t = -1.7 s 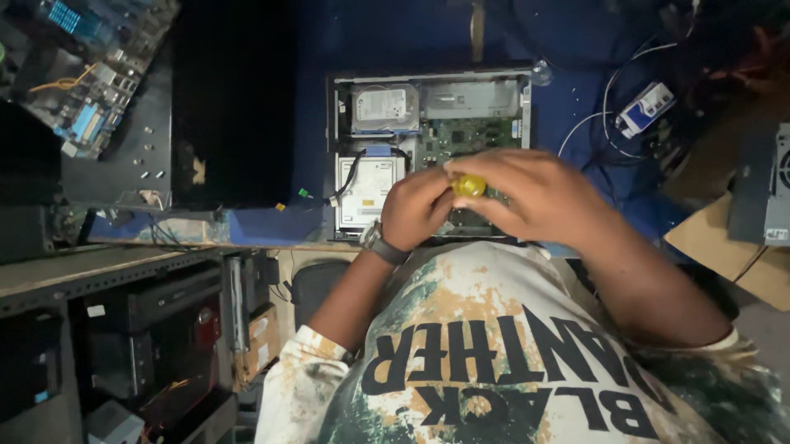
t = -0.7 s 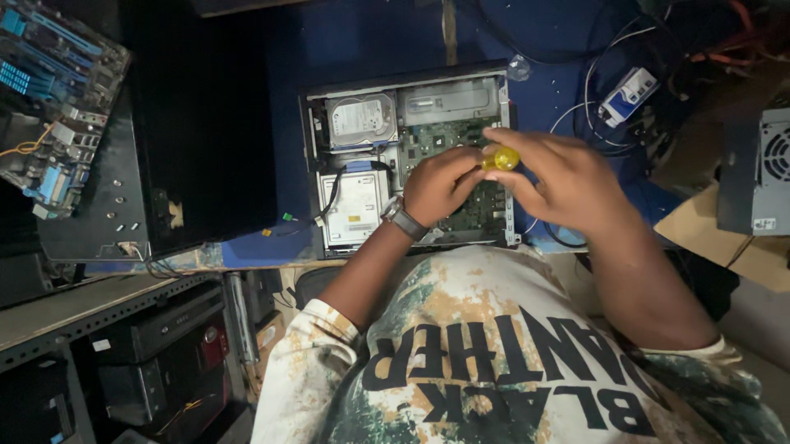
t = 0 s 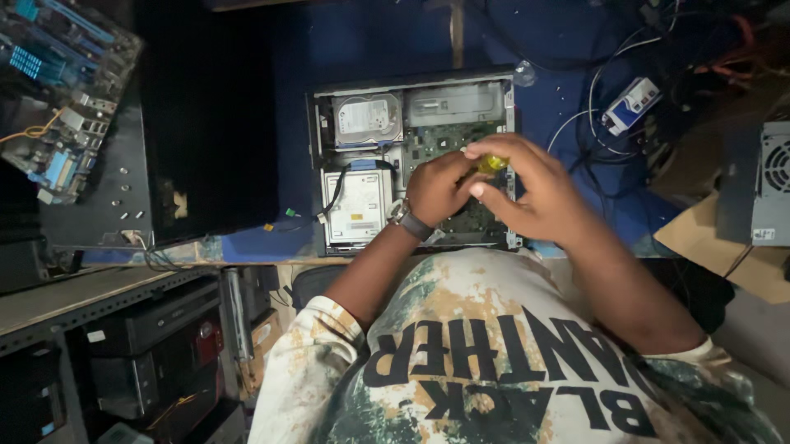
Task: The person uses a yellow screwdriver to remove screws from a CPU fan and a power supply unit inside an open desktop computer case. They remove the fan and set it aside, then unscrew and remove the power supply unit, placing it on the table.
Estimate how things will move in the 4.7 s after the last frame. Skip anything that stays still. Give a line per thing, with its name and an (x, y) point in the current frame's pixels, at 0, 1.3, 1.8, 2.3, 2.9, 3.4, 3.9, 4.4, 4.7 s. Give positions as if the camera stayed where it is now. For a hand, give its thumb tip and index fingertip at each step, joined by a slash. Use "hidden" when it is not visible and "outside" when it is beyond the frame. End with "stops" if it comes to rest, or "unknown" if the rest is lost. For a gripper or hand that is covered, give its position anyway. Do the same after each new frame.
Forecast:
yellow screwdriver: (488, 165) hidden (518, 127) (509, 140) (530, 143) (520, 142) (503, 150) (515, 141) (505, 142)
left hand: (483, 178)/(483, 164) (506, 145)/(509, 122) (503, 141)/(506, 116) (501, 162)/(501, 144) (505, 162)/(507, 149) (497, 158)/(499, 144) (495, 166)/(497, 149) (497, 161)/(495, 153) (498, 155)/(497, 142)
right hand: (480, 187)/(479, 150) (496, 98)/(488, 91) (488, 139)/(515, 108) (499, 139)/(501, 137) (519, 133)/(520, 145) (500, 140)/(502, 141) (506, 132)/(500, 152) (528, 117)/(500, 140) (482, 162)/(498, 144)

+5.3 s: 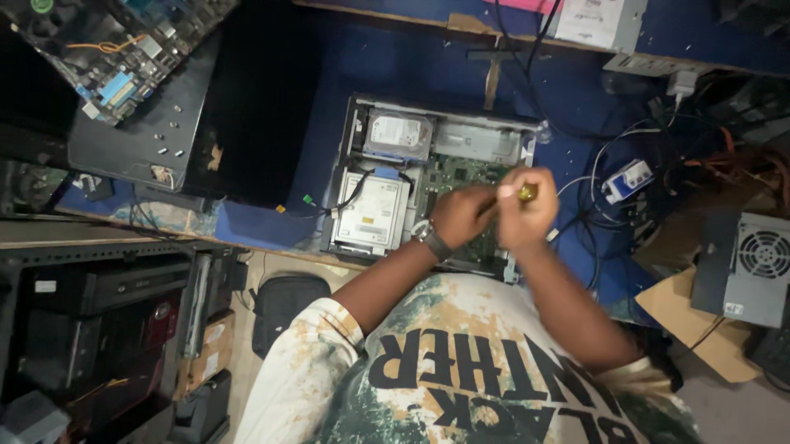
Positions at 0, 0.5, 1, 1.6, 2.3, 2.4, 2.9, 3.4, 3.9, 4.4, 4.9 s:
yellow screwdriver: (520, 195) (498, 207) (512, 195) (503, 189) (493, 183) (492, 182) hidden hidden hidden hidden (497, 191)
left hand: (495, 204)/(500, 194) (495, 212)/(492, 205) (496, 212)/(498, 202) (490, 212)/(494, 203) (479, 205)/(481, 199) (477, 204)/(471, 198) (476, 211)/(477, 202) (479, 208)/(479, 201) (476, 210)/(475, 202) (482, 206)/(479, 200) (488, 206)/(487, 196)
right hand: (509, 184)/(509, 184) (470, 199)/(484, 199) (491, 189)/(502, 185) (514, 178)/(503, 203) (510, 159)/(501, 196) (489, 186)/(489, 184) (491, 180)/(489, 186) (488, 183)/(495, 196) (526, 228)/(499, 186) (507, 217)/(505, 186) (485, 201)/(497, 170)

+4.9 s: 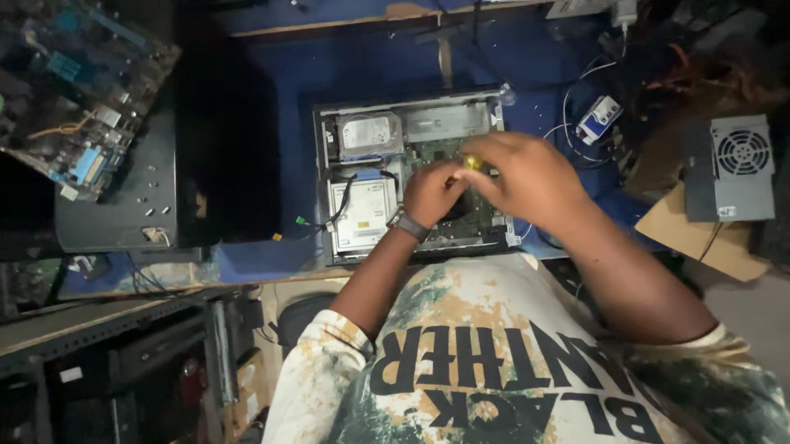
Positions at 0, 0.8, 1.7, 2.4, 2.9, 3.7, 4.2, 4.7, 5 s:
yellow screwdriver: (470, 164) (460, 159) (466, 172) (467, 173) (460, 176) (476, 147) (453, 153) stops
left hand: (467, 181)/(464, 172) (454, 177)/(453, 167) (458, 184)/(460, 174) (463, 186)/(462, 176) (465, 181)/(460, 177) (457, 172)/(455, 163) (461, 165)/(457, 160) (456, 160)/(457, 137) (461, 156)/(446, 147)
right hand: (460, 177)/(463, 144) (457, 172)/(455, 148) (465, 177)/(465, 153) (466, 178)/(461, 153) (479, 142)/(477, 167) (451, 137)/(460, 139) (441, 131)/(461, 135) (481, 156)/(433, 138) (454, 150)/(456, 129)

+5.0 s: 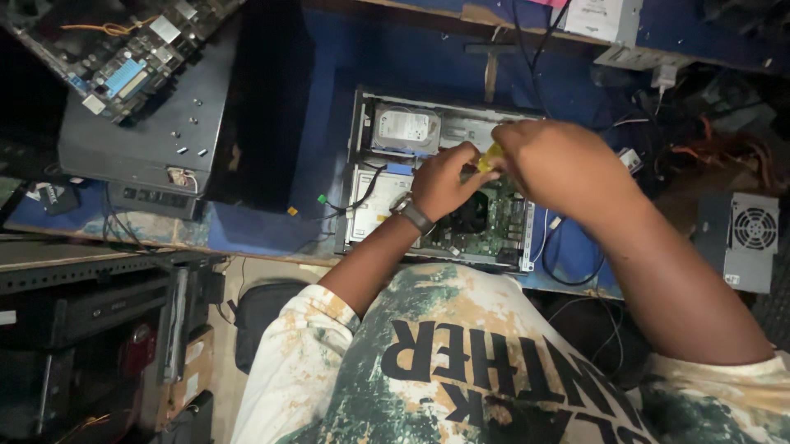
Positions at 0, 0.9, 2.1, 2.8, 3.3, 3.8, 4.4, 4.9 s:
yellow screwdriver: (488, 162) (481, 172) (486, 176) (491, 178) (489, 178) (488, 169) (484, 185) (482, 187)
left hand: (490, 173)/(477, 160) (486, 179)/(488, 168) (485, 187)/(483, 176) (484, 189)/(481, 178) (483, 189)/(481, 176) (484, 194)/(472, 177) (481, 198)/(485, 186) (473, 199)/(475, 191)
right hand: (502, 164)/(508, 144) (511, 180)/(484, 162) (515, 189)/(483, 165) (503, 195)/(499, 160) (497, 200)/(492, 160) (485, 184)/(502, 157) (498, 206)/(485, 163) (482, 206)/(490, 169)

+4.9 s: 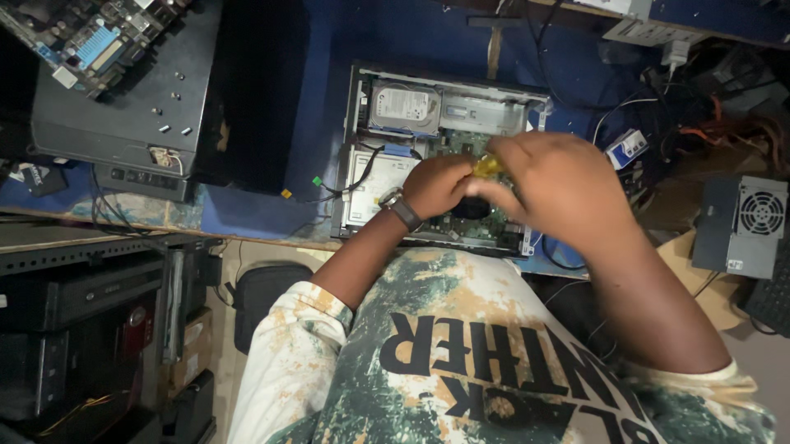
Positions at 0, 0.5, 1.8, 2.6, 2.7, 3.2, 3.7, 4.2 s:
yellow screwdriver: (484, 168) (434, 184) (366, 207) (361, 229) (370, 219) (385, 199) (384, 201) (400, 208)
black CPU fan with heatsink: (470, 202) (472, 198) (497, 226) (633, 161) (633, 158) (612, 165) stops
left hand: (473, 180)/(476, 172) (454, 187)/(458, 179) (408, 212)/(410, 207) (384, 232)/(391, 225) (384, 230)/(392, 221) (380, 225)/(384, 215) (377, 226)/(374, 216) (398, 249)/(381, 220)
right hand: (484, 187)/(493, 148) (478, 225)/(485, 165) (493, 247)/(515, 208) (593, 162)/(652, 149) (604, 149)/(647, 139) (581, 164)/(650, 142) (569, 174)/(648, 144) (581, 172)/(647, 145)

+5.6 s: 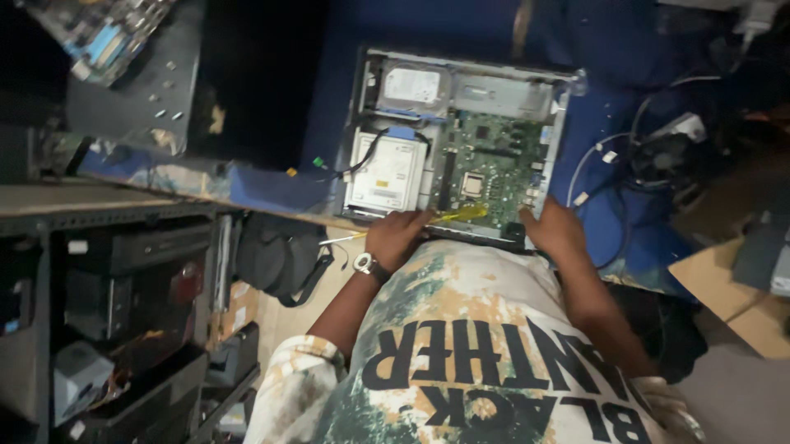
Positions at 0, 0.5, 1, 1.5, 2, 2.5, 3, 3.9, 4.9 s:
yellow screwdriver: (420, 222) (411, 173) (419, 151) (447, 177) (431, 186) (429, 181) (409, 183) (422, 188) (389, 206)
open desktop computer case: (454, 148) (448, 101) (446, 84) stops
gray power supply unit with cables: (768, 241) (768, 241) (768, 241) outside outside outside outside outside (446, 237)
left hand: (426, 236)/(430, 212) (414, 183)/(421, 164) (407, 167)/(415, 148) (436, 195)/(443, 171) (423, 204)/(422, 183) (421, 204)/(417, 185) (404, 208)/(399, 192) (417, 213)/(412, 198) (396, 233)/(388, 229)
right hand: (521, 206)/(536, 202) (518, 150)/(532, 159) (563, 148)/(586, 137) (743, 230)/outside (764, 228)/outside (765, 281)/outside outside outside (460, 261)/(457, 212)

